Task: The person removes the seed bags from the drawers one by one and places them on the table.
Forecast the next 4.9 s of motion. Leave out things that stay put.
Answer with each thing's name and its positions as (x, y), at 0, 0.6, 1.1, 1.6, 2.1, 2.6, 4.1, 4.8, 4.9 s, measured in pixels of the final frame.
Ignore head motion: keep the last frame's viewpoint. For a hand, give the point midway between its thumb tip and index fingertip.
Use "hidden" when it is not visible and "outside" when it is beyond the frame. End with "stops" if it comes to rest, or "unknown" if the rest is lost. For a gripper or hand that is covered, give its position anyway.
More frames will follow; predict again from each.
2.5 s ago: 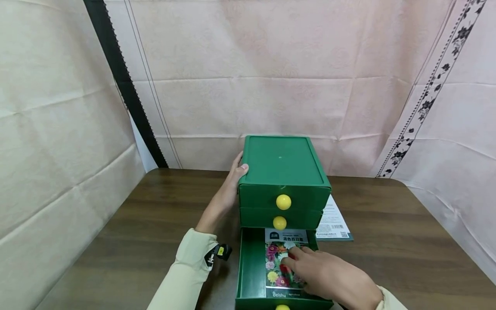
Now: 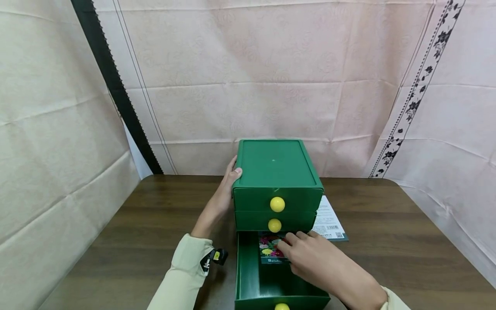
green seed bag with multicolored flowers: (274, 247) (274, 246) (275, 247) (277, 247) (283, 251) (292, 254) (357, 241) (339, 204) (337, 201)
right hand: (282, 255) (278, 258) (283, 256) (288, 254) (294, 262) (303, 267) (379, 264) (351, 208) (349, 206)

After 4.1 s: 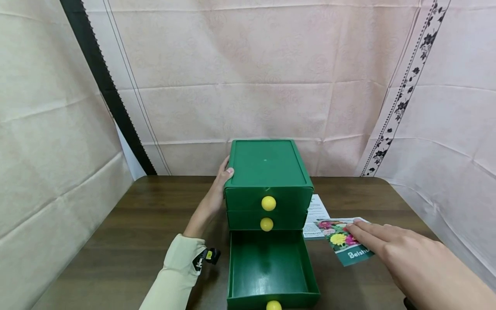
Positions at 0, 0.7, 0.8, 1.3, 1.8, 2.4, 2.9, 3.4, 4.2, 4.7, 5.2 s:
green seed bag with multicolored flowers: (346, 238) (329, 203) (327, 200) (317, 203) (314, 209) (316, 211) (316, 209) (314, 207) (315, 208) (318, 219) (319, 217)
right hand: (367, 259) (341, 206) (339, 204) (322, 201) (320, 208) (315, 223) (311, 221) (313, 215) (316, 223) (322, 237) (319, 228)

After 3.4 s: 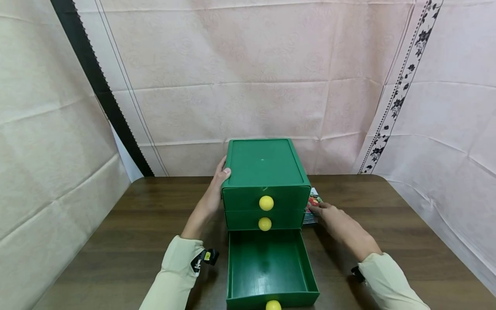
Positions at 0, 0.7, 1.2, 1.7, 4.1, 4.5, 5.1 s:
green seed bag with multicolored flowers: (312, 206) (313, 207) (316, 217) stops
green drawer with yellow knob: (270, 270) (270, 270) (270, 270) (270, 270) hidden (271, 268) (269, 260)
right hand: (312, 214) (314, 222) (320, 235) (318, 227) unknown

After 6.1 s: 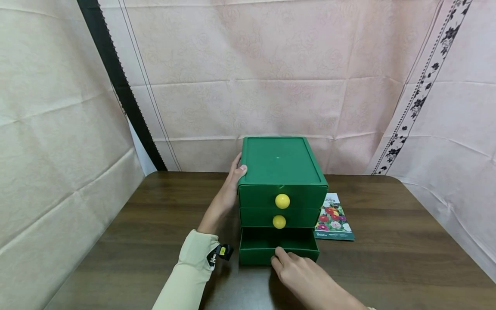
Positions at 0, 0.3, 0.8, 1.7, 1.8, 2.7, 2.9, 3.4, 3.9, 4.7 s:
green drawer with yellow knob: (279, 247) (278, 244) (277, 238) (276, 233) stops
right hand: (276, 273) (277, 261) (276, 250) (277, 246) (277, 246) (280, 246) (280, 247) (283, 239) (279, 229) (273, 227)

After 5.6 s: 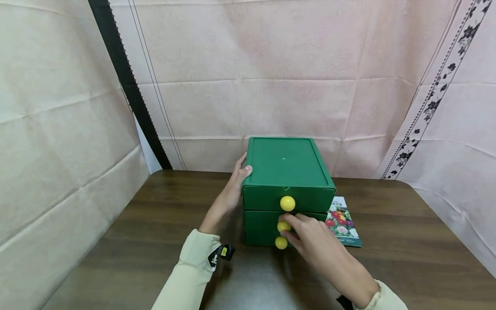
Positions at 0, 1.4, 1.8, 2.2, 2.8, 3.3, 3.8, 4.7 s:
green drawer with yellow knob: (285, 222) (286, 240) (287, 243) (286, 248) (288, 254) stops
right hand: (278, 232) (283, 276) (282, 280) (283, 293) outside (284, 284) (299, 258) (300, 264)

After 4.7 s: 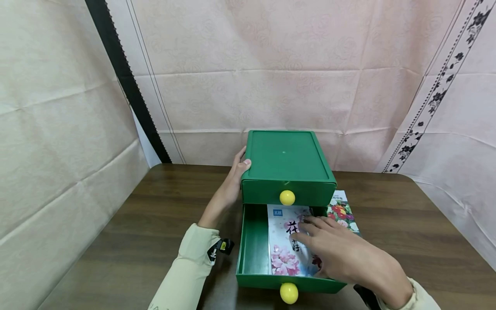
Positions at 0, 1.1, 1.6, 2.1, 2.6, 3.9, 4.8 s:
white seed bag with pink blossoms: (292, 239) (293, 236) (296, 228) (292, 216) (290, 215) (355, 292) (380, 275)
right hand: (299, 260) (300, 262) (307, 250) (315, 227) (311, 221) (336, 291) (370, 293)

